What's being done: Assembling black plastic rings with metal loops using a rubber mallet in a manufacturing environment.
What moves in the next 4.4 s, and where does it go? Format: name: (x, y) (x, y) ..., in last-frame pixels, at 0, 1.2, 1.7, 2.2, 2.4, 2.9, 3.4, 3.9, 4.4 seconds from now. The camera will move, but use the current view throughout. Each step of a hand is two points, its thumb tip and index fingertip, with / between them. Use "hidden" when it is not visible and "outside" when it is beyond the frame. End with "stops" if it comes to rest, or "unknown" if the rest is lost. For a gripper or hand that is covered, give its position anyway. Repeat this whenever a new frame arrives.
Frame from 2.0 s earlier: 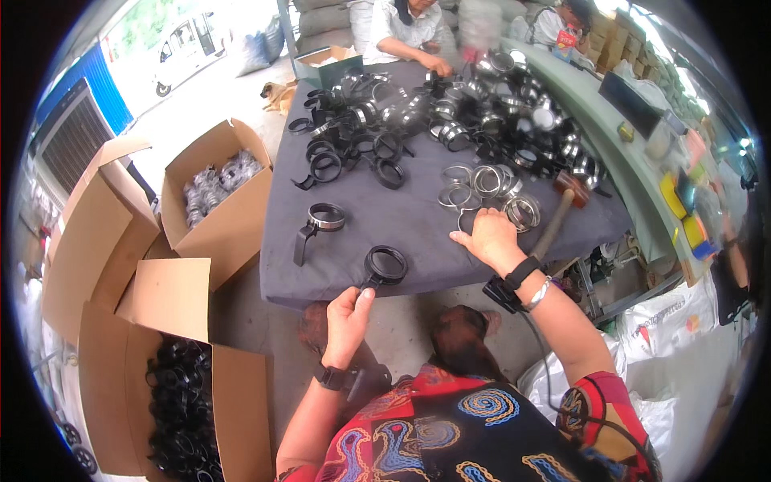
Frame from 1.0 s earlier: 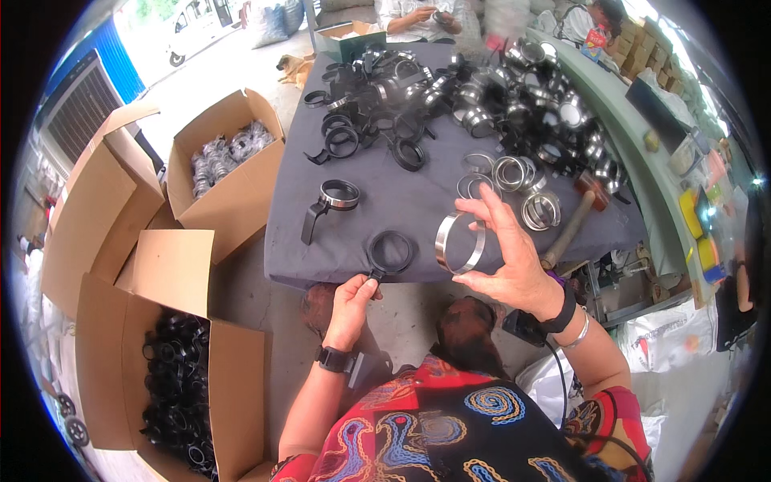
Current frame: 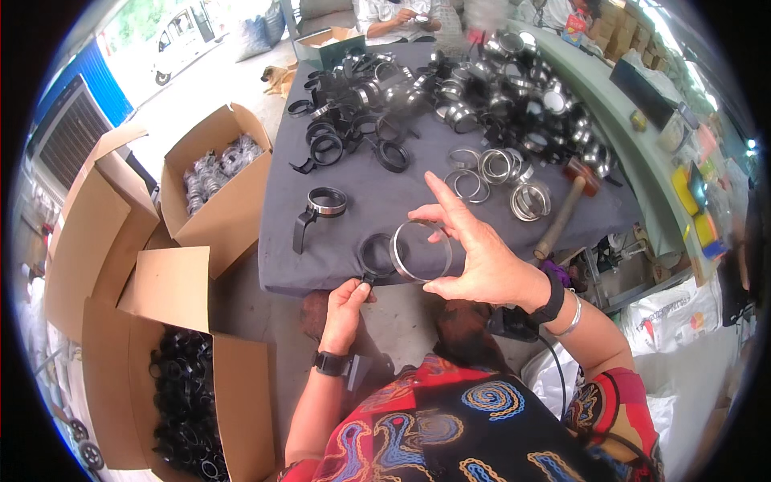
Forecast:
black handled ring with metal band: (325, 202) (325, 202) (325, 202) (325, 202) (325, 202) (325, 202) (325, 202) (330, 175) (333, 164)
black plastic ring with handle: (378, 254) (380, 255) (377, 260) (373, 261) (371, 264) (388, 233) (407, 196) (354, 161) (358, 161)
shiny metal loop: (422, 251) (442, 229) (378, 260) (374, 261) (380, 251) (395, 225) (411, 197) (357, 160) (362, 159)
black plastic ring with handle: (390, 155) (390, 155) (390, 155) (390, 155) (390, 155) (390, 155) (390, 155) (402, 149) (414, 143)
left hand: (366, 286)/(372, 296) (363, 283)/(369, 295) (368, 280)/(374, 294) (369, 281)/(374, 294) (365, 286)/(371, 296) (362, 287)/(370, 295) (319, 248)/(310, 233) (308, 199)/(302, 188) (317, 210)/(300, 189)
right hand: (431, 284)/(427, 177) (438, 246)/(451, 218) (412, 256)/(370, 251) (398, 260)/(363, 254) (358, 270)/(346, 235) (348, 266)/(345, 233) (409, 227)/(399, 190) (365, 158)/(374, 154) (400, 163)/(399, 155)

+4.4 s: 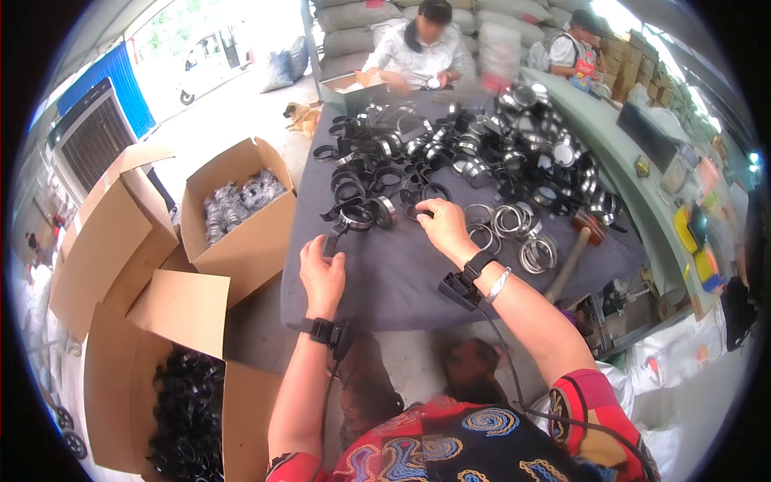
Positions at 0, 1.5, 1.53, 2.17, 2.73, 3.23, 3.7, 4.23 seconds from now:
black plastic ring with handle: (432, 199) (391, 307) (392, 307) (392, 303) stops
shiny metal loop: hidden (445, 281) (443, 281) (438, 290) (446, 274) (447, 285) (414, 294) (389, 299)
left hand: (340, 256)/(324, 236) (380, 337)/(383, 348) stops
right hand: (419, 217)/(417, 208) (447, 302)/(457, 263) (447, 300)/(454, 260) (452, 315)/(444, 260) (440, 290)/(462, 260) (464, 287)/(432, 274) (432, 301)/(404, 283) (404, 316)/(386, 285)

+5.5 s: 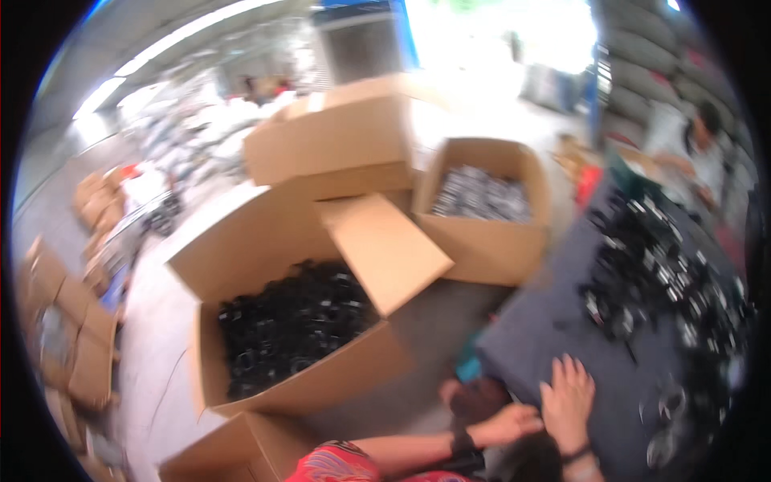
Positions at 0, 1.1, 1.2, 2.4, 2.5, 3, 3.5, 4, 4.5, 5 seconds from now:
black plastic ring with handle: hidden (627, 352) (626, 357) (558, 404) (556, 404) (559, 400) (554, 402) (579, 385) (601, 367) (621, 348)
shiny metal loop: (646, 401) (646, 401) (646, 401) (608, 408) (610, 407) (590, 415) (556, 400) (580, 384) (602, 367) (621, 349)
left hand: (538, 423)/(529, 426) (563, 362)/(571, 335) (562, 368)/(572, 341) (523, 414)/(517, 424) (521, 413)/(517, 422) (524, 413)/(520, 422) (529, 417)/(524, 425) (523, 417)/(523, 423) (528, 418)/(527, 422) (566, 370)/(584, 336)
right hand: (540, 385)/(556, 360) (620, 356)/(620, 355) (620, 358)/(621, 357) (592, 422)/(623, 394) (598, 421)/(627, 389) (581, 430)/(600, 394) (549, 420)/(560, 381) (525, 387)/(544, 364) (528, 389)/(547, 364) (605, 340)/(626, 324)

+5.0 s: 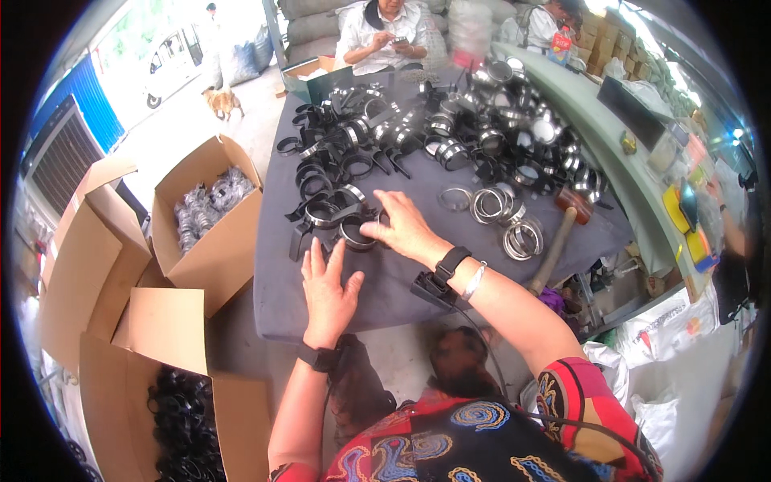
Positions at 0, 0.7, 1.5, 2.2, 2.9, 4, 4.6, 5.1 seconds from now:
black plastic ring with handle: (314, 187) (314, 187) (311, 178) (364, 270) (376, 295) (322, 277) (334, 281) (360, 302)
shiny metal loop: (454, 198) (454, 198) (454, 198) (454, 198) hidden (402, 269) (376, 320) (420, 269)
left hand: (356, 278)/(340, 241) (362, 287)/(345, 255) (369, 285)/(347, 258) (339, 300)/(363, 308) (386, 336)/(384, 337) (363, 320)/(364, 318) (346, 334)/(357, 338) (343, 332)/(354, 347)
right hand: (366, 226)/(377, 196) (411, 183)/(413, 178) (325, 169)/(321, 171) (389, 262)/(377, 254) (442, 212)/(442, 209) (409, 283)/(411, 285) (390, 290)/(384, 309) (441, 284)/(430, 273)

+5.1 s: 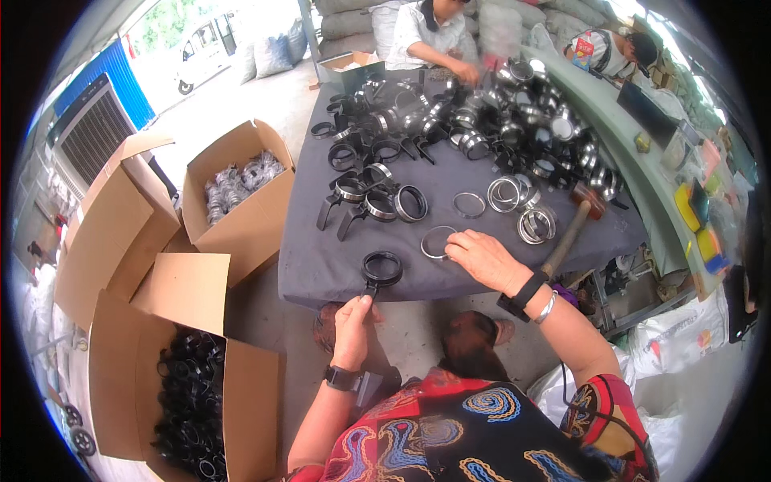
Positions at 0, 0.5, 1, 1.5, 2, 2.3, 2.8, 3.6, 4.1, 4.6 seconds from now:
shiny metal loop: (440, 242) (438, 244) (400, 262) (389, 269) (382, 269) hidden hidden hidden hidden hidden
black plastic ring with handle: (343, 155) (343, 155) (343, 155) (343, 155) (343, 155) (343, 155) (343, 155) (343, 155) (336, 148) (370, 188)
left hand: (363, 297)/(372, 313) (385, 295)/(387, 308) (385, 298)/(389, 309) (387, 297)/(391, 308) (388, 295)/(393, 306) (388, 300)/(394, 309) (389, 300)/(395, 308) (348, 241)/(343, 254) (348, 243)/(344, 250) (367, 244)/(383, 246)
right hand: (459, 260)/(449, 249) (439, 261)/(443, 226) (422, 269)/(395, 244) (417, 276)/(379, 257) (384, 280)/(366, 248) (368, 280)/(366, 253) (368, 285)/(363, 257) (366, 152)/(367, 147) (333, 152)/(334, 153) (387, 202)/(393, 196)

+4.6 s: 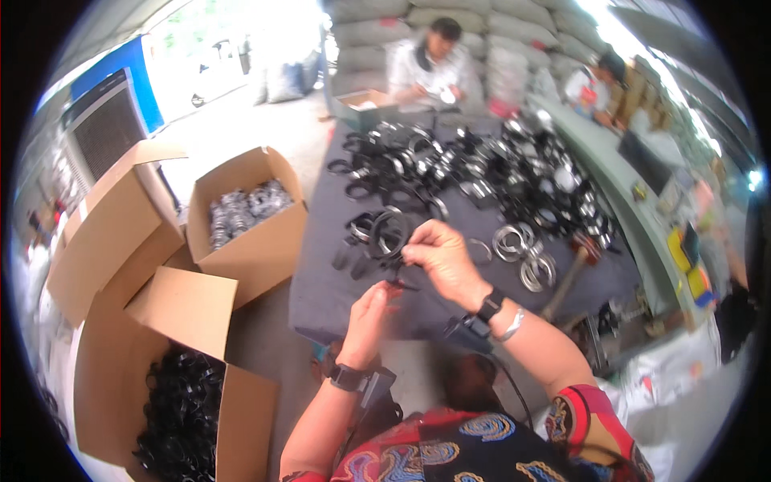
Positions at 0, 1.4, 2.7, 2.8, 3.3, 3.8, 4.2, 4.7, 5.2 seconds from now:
black plastic ring with handle: (390, 234) (399, 310) (410, 313) (410, 309) (400, 323) (425, 289) (446, 259) (471, 220) hidden
shiny metal loop: (478, 251) (459, 285) (409, 311) (410, 308) hidden hidden hidden (470, 217) hidden
left hand: (382, 286)/(396, 289) (391, 339)/(393, 348) (409, 329)/(408, 340) (408, 326)/(407, 337) (408, 328)/(406, 341) (410, 338)/(405, 352) (405, 338)/(406, 344) (369, 278)/(369, 284) (370, 282)/(367, 285)
right hand: (406, 249)/(411, 243) (464, 295)/(460, 264) (427, 326)/(396, 304) (426, 323)/(396, 300) (390, 322)/(381, 296) (389, 322)/(380, 296) (384, 320)/(376, 294) (459, 220)/(465, 212) (404, 191)/(405, 177)

